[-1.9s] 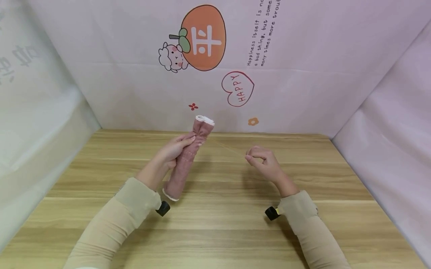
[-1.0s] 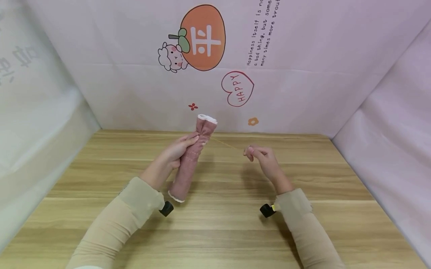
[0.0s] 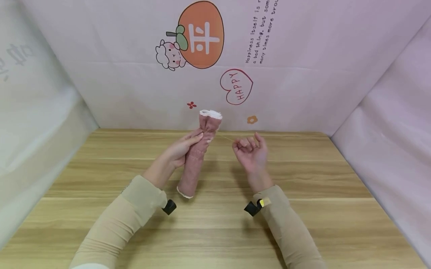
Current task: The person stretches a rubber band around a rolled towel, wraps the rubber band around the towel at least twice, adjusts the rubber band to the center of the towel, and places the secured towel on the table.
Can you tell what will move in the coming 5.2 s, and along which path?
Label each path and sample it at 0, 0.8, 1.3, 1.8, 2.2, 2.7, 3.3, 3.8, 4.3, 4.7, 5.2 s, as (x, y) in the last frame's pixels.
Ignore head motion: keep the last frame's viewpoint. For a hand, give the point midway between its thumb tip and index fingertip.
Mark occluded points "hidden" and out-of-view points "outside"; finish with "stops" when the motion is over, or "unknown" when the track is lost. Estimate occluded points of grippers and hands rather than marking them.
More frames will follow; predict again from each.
rolled pink towel: (197, 156) (202, 158) (201, 157) (198, 158) (197, 158) (196, 159) (198, 158) (202, 147) (206, 148) (206, 145) (206, 143)
thin yellow rubber band: (225, 137) (229, 136) (226, 136) (222, 136) (221, 137) (217, 139) (212, 142) (212, 143) (215, 144) (216, 142) (216, 140)
left hand: (208, 131) (216, 139) (215, 140) (215, 140) (213, 140) (214, 142) (214, 148) (215, 148) (217, 150) (220, 147) (220, 145)
right hand: (260, 140) (251, 126) (247, 122) (232, 127) (228, 128) (228, 130) (218, 137) (220, 142) (222, 144) (222, 142) (222, 140)

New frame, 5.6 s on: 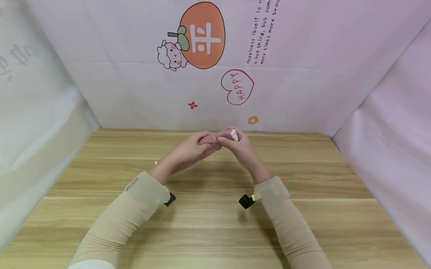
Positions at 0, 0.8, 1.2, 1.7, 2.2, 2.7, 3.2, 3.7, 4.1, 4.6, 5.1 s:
rolled pink towel: (207, 140) (201, 157) (203, 155) (207, 159) (212, 162) (216, 163) (223, 165) (224, 167) (228, 171) stops
left hand: (221, 143) (219, 138) (220, 135) (222, 134) (219, 134) (220, 136) (221, 139) (220, 142) (222, 143) (219, 138) (218, 139)
right hand: (225, 136) (227, 130) (231, 134) (225, 132) (226, 135) (226, 137) (227, 138) (226, 140) (226, 145) (221, 143) (220, 145)

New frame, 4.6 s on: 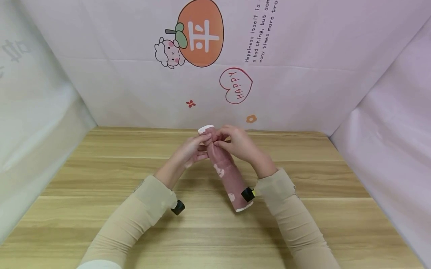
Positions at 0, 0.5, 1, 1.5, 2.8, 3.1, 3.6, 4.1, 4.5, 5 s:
thin yellow rubber band: (213, 143) (212, 145) (210, 146) (208, 147) (211, 152) stops
right hand: (219, 142) (219, 144) (217, 146) (214, 147) (217, 150) (222, 154) (224, 154) (223, 156) (221, 156) (219, 154)

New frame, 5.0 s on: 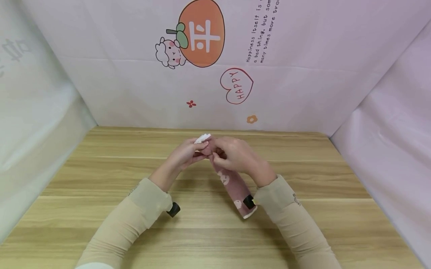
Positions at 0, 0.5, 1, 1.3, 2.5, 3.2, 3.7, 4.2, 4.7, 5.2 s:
rolled pink towel: (228, 177) (228, 175) (229, 175) (229, 176) (227, 170) (204, 142) (225, 177) stops

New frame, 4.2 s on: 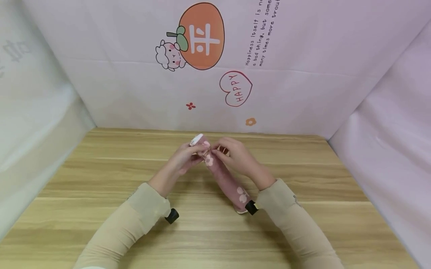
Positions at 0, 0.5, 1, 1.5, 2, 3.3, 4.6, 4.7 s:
thin yellow rubber band: (208, 153) (208, 154) (208, 156) (209, 156) (209, 158) (211, 159) stops
right hand: (217, 151) (216, 152) (216, 155) (218, 157) (218, 158) (223, 159) (225, 165) (226, 166)

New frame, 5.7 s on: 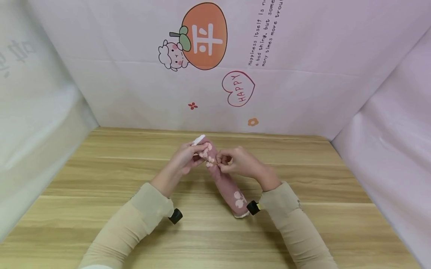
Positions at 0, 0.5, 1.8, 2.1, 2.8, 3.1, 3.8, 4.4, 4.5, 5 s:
rolled pink towel: (222, 178) (222, 179) (222, 174) (222, 169) (220, 159) (219, 157) (217, 161) (223, 167) stops
thin yellow rubber band: (214, 162) (215, 163) (214, 163) (215, 159) (213, 155) stops
right hand: (225, 166) (225, 167) (223, 159) (223, 159) (223, 156) (220, 156) (217, 163) (219, 154) stops

